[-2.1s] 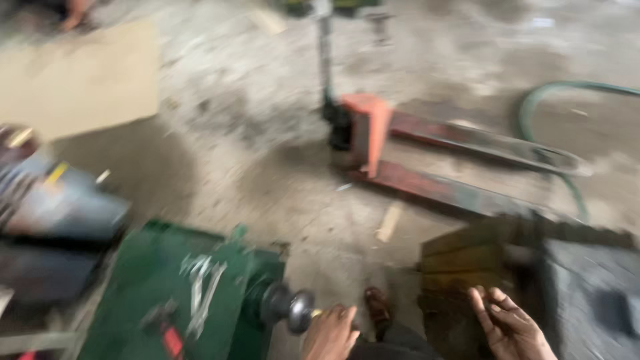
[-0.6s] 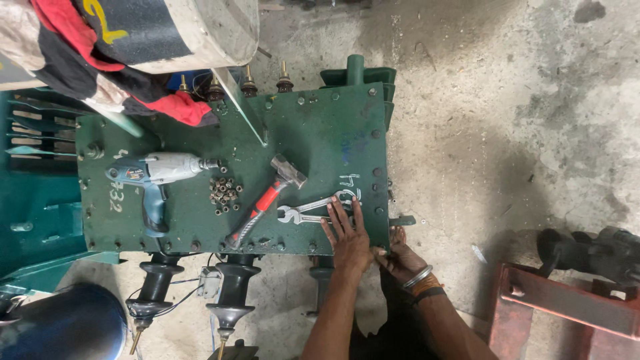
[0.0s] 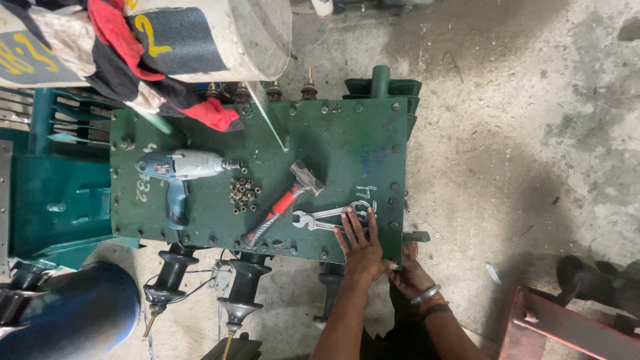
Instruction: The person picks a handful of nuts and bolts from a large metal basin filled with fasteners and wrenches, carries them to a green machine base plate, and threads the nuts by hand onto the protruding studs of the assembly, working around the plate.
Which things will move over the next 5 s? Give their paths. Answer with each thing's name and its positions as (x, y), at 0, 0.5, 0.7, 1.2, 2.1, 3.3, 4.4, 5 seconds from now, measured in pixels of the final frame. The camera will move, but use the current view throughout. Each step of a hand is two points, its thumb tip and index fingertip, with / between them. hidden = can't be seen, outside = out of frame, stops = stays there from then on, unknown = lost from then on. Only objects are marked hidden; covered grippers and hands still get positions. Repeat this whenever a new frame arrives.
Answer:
handful of steel nuts: (243, 193) (243, 193) (243, 193) (243, 193) (240, 170) hidden hidden hidden
left hand: (397, 265)/(365, 209) (396, 261)/(367, 207) (397, 265)/(368, 209) (262, 203)/(236, 191) (260, 193)/(252, 178) (376, 258)/(371, 236) (399, 260)/(394, 227) (397, 262)/(395, 225)
right hand: (401, 247)/(393, 244) (399, 247)/(395, 259) (399, 244)/(394, 257) (431, 270)/(429, 276) (380, 267)/(378, 275) (418, 207)/(414, 207) (391, 211)/(385, 207) (387, 211)/(394, 224)

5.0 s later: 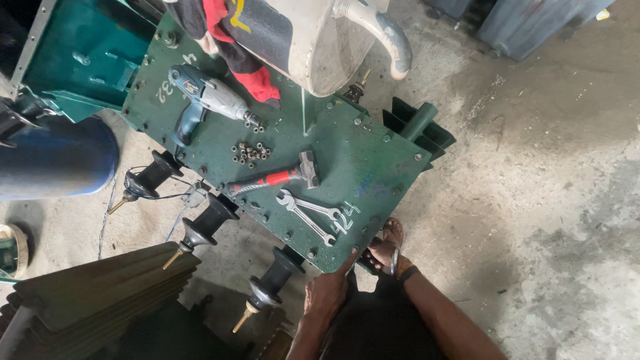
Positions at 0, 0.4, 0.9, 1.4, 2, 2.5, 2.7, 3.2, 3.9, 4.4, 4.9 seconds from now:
left hand: (340, 278)/(355, 250) (339, 277)/(356, 250) (375, 252)/(379, 234) (367, 237)/(366, 222) (362, 248)/(373, 217) (364, 250)/(374, 217) (363, 250)/(373, 217) (363, 249)/(372, 220) (399, 207)/(390, 193) (388, 224)/(393, 188) (392, 225)/(392, 189)
right hand: (358, 233)/(357, 246) (355, 235)/(354, 245) (376, 264)/(374, 250) (392, 229)/(389, 224) (376, 212)/(372, 211) (376, 213)/(375, 209) (376, 211)/(365, 210) (380, 206)/(372, 214) (418, 209)/(415, 205) (395, 186)/(393, 184) (397, 180)/(396, 189)

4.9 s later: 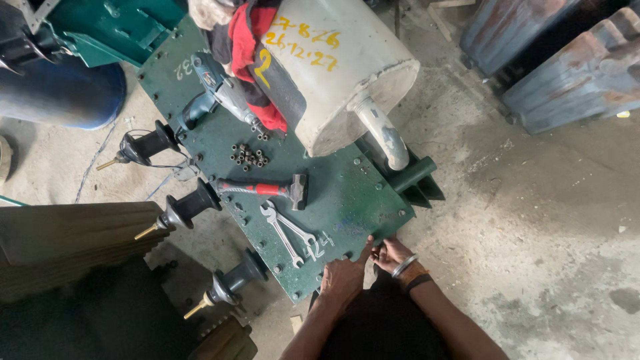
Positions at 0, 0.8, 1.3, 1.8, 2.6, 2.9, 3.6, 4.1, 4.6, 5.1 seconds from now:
left hand: (358, 268)/(369, 235) (400, 241)/(397, 218) (386, 230)/(406, 212) (386, 231)/(404, 212) (383, 201)/(394, 212) (376, 219)/(376, 186) (368, 213)/(373, 183) (369, 202)/(378, 193) (362, 197)/(371, 185) (371, 190)/(352, 162)
right hand: (377, 225)/(374, 233) (421, 224)/(417, 223) (402, 203)/(400, 204) (402, 196)/(398, 198) (399, 233)/(400, 223) (390, 177)/(387, 170) (388, 165)/(373, 175) (386, 216)/(379, 207) (388, 184)/(386, 172) (357, 156)/(352, 164)

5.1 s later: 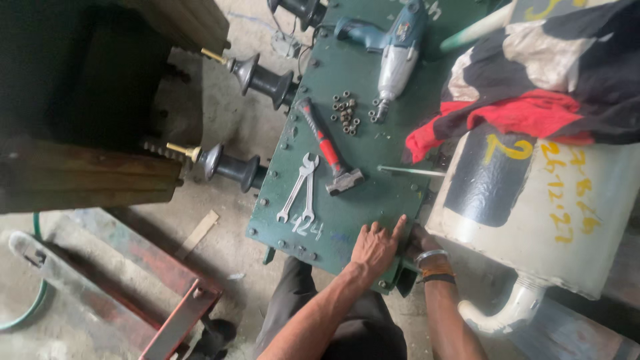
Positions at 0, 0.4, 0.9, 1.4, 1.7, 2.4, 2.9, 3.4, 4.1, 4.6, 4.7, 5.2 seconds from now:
left hand: (387, 247)/(402, 215) (384, 246)/(401, 216) (380, 246)/(381, 242) (392, 240)/(396, 227) (377, 249)/(380, 237) (376, 254)/(378, 242) (388, 244)/(390, 233) (381, 245)/(383, 234) (397, 241)/(400, 230) (392, 224)/(395, 237) (396, 230)/(395, 244) (401, 237)/(399, 245)
right hand: (407, 213)/(396, 210) (407, 206)/(393, 204) (412, 227)/(416, 215) (412, 218)/(420, 205) (412, 220)/(421, 207) (406, 220)/(418, 206) (407, 219)/(420, 203) (408, 213)/(426, 195) (412, 215)/(423, 200) (414, 215)/(423, 200) (414, 214)/(424, 200) (419, 212)/(428, 197)

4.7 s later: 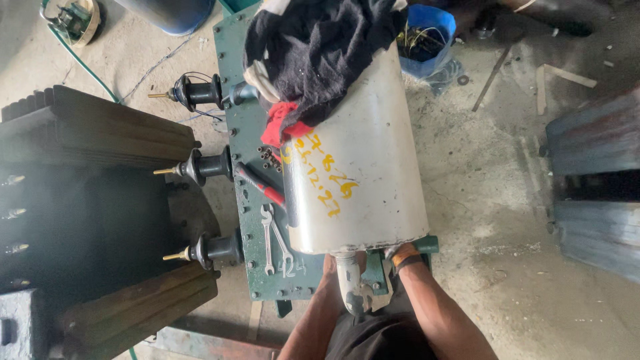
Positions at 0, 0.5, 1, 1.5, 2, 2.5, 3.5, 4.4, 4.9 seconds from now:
left hand: (348, 234)/(355, 246) (359, 237)/(362, 245) (362, 239)/(363, 244) (362, 247)/(358, 243) (362, 245)/(359, 236) (372, 242)/(373, 234) (359, 248)/(360, 239) (363, 247)/(365, 238) (367, 245)/(366, 238)

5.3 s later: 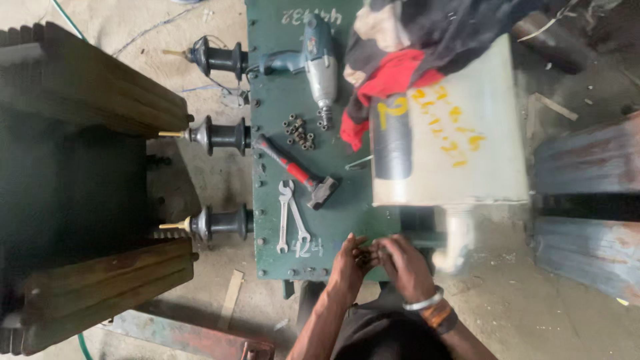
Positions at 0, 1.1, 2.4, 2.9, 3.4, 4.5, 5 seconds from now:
handful of steel nuts: (362, 257) (255, 283) hidden hidden hidden hidden hidden
left hand: (353, 238)/(370, 240) (265, 269)/(271, 266) (235, 270)/(258, 273) (237, 267)/(261, 274) (247, 256)/(271, 259) (260, 243)/(306, 236) (260, 244)/(308, 238)
right hand: (384, 254)/(381, 239) (266, 302)/(267, 302) (274, 273)/(278, 259) (281, 276)/(286, 257) (276, 264)/(289, 265) (274, 242)/(280, 239) (274, 240)/(277, 232)

